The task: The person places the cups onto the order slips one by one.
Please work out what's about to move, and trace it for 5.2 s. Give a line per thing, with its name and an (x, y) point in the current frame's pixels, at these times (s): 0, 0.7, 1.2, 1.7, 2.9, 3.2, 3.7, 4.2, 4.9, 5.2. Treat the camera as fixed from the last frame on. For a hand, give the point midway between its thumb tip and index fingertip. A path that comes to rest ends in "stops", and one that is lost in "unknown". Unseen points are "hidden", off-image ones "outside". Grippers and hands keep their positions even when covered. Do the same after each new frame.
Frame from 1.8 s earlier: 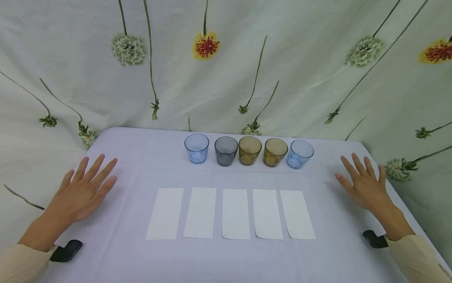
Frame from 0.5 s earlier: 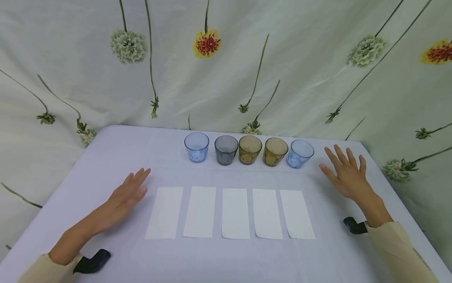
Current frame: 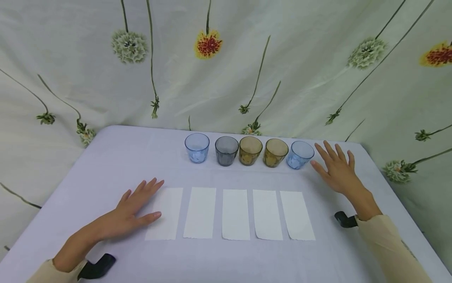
blue glass cup: (300, 155) (300, 155) (300, 155) (300, 155) (301, 156) (302, 157) (303, 164) (304, 175) (304, 187) (305, 190)
left hand: (153, 197) (152, 209) (152, 210) (151, 211) stops
right hand: (304, 153) (293, 150) (289, 148) (285, 148) (286, 149) (287, 150) (286, 157) (284, 171) (283, 184) (283, 188)

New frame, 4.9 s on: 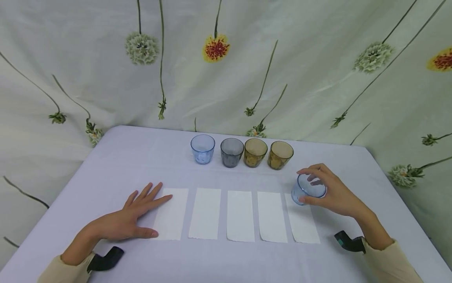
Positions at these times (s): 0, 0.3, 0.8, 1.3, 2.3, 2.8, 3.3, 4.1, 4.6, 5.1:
blue glass cup: (309, 189) (309, 193) (308, 199) (309, 201) (309, 205) stops
right hand: (288, 187) (288, 190) (288, 197) (289, 200) (289, 206) (290, 207) (290, 207) (292, 194) (293, 177) (288, 164)

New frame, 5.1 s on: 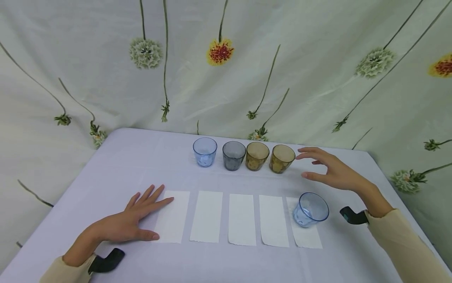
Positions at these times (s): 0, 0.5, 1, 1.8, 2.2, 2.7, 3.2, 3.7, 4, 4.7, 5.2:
right hand: (290, 167) (282, 156) (275, 153) (270, 155) (269, 154) (269, 155) (268, 155) (268, 155) (268, 156) (271, 157) (271, 160)

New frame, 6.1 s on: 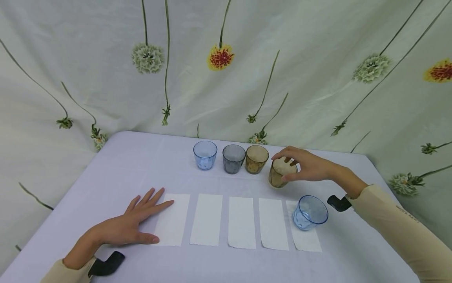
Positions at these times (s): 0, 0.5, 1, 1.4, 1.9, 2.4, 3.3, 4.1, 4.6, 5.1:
amber glass cup: (283, 172) (281, 176) (281, 182) (282, 186) (281, 192) (280, 198) (279, 206) stops
right hand: (267, 169) (266, 174) (265, 181) (265, 185) (266, 191) (265, 197) (263, 204) (262, 207) stops

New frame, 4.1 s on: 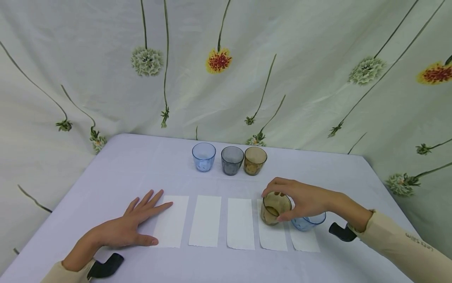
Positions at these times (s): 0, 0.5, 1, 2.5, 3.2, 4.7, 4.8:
right hand: (260, 208) (261, 209) (260, 210) (258, 201) (259, 170) (247, 155) (246, 155)

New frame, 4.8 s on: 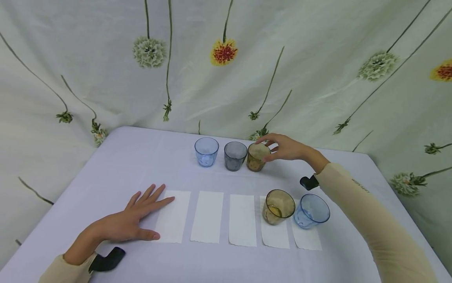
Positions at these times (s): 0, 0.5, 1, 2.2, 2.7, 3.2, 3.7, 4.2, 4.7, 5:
amber glass cup: (258, 157) (258, 157) (258, 157) (265, 157) (265, 160) (265, 164) (262, 170) (259, 175) (255, 182) (254, 184)
right hand: (250, 151) (247, 152) (247, 152) (252, 152) (253, 156) (253, 161) (249, 166) (246, 172) (242, 179) (241, 181)

